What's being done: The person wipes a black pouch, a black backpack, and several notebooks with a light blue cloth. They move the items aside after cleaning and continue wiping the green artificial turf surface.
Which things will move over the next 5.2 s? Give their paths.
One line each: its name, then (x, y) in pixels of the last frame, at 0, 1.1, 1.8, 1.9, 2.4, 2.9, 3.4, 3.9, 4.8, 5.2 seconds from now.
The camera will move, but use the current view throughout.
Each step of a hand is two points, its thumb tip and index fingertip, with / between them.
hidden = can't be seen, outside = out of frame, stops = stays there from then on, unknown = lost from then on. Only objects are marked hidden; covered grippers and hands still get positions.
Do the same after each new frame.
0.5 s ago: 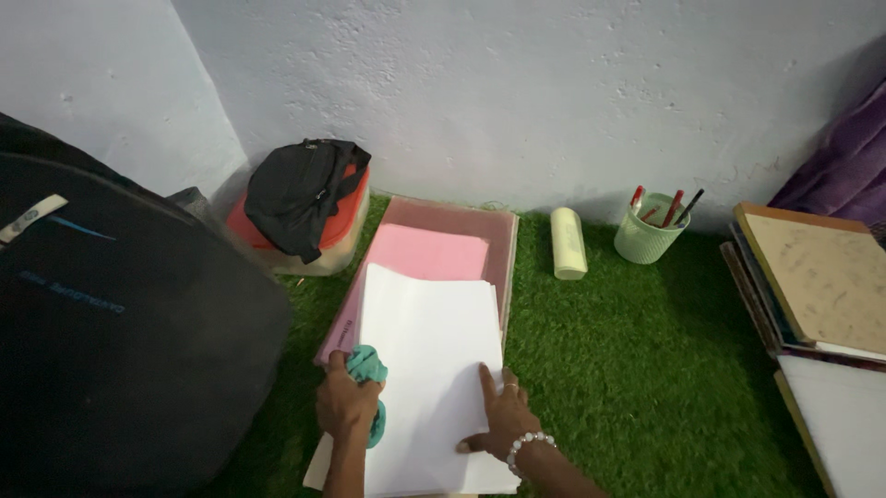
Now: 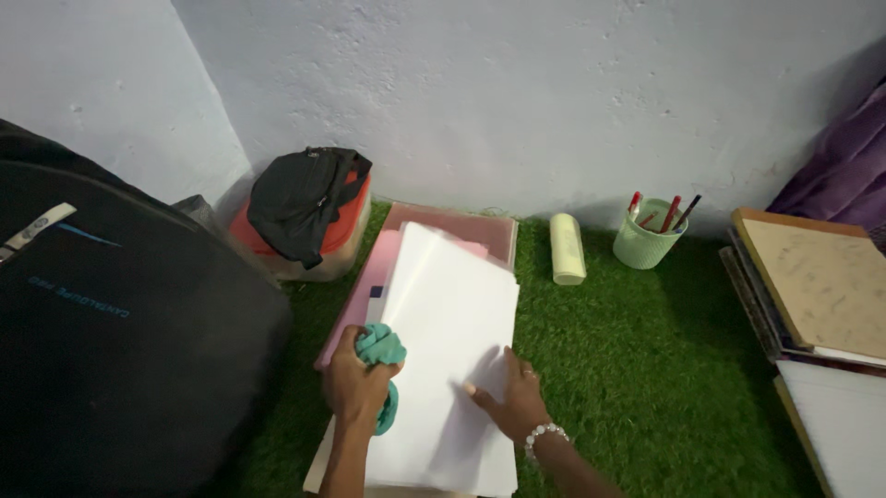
stack of white paper sheets: (440, 360) (467, 345) (456, 335) (454, 330) (469, 306) (540, 276) (678, 260) (793, 272) (871, 290) (864, 293)
light blue-green cloth: (381, 357) (408, 326) (374, 343) (373, 342) (388, 321) (461, 292) (603, 270) (729, 269) (800, 270) (792, 272)
left hand: (398, 363)/(366, 330) (439, 333)/(417, 309) (399, 340)/(376, 323) (398, 339)/(371, 314) (412, 316)/(394, 302) (485, 283)/(470, 275) (627, 267)/(610, 262) (755, 269)/(730, 256) (826, 277)/(789, 252) (812, 278)/(780, 263)
right hand: (470, 393)/(512, 347) (517, 344)/(514, 357) (527, 308)/(538, 293) (523, 298)/(534, 281) (547, 272)/(556, 255) (627, 251)/(632, 234) (794, 235)/(794, 226) outside outside outside

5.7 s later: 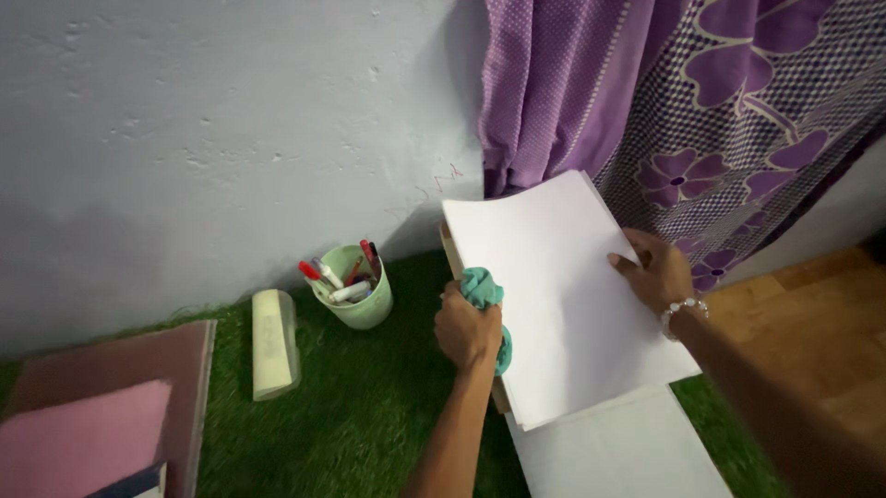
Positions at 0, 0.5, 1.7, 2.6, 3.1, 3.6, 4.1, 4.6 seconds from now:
stack of white paper sheets: (562, 293) (555, 293) (546, 291) (548, 284) stops
light blue-green cloth: (483, 296) (475, 288) (516, 284) (518, 327) (530, 335) (512, 331) (430, 353) (279, 434)
left hand: (499, 297)/(470, 287) (486, 288)/(462, 281) (511, 305)/(493, 270) (518, 347)/(499, 313) (529, 360)/(507, 319) (515, 357)/(495, 320) (443, 374)/(415, 338) (292, 450)/(254, 424)
right hand: (612, 261)/(622, 233) (605, 264)/(617, 237) (570, 277)/(587, 238) (538, 418)/(528, 313) (567, 425)/(536, 326) (543, 419)/(536, 302) (467, 417)/(443, 328) outside/(282, 418)

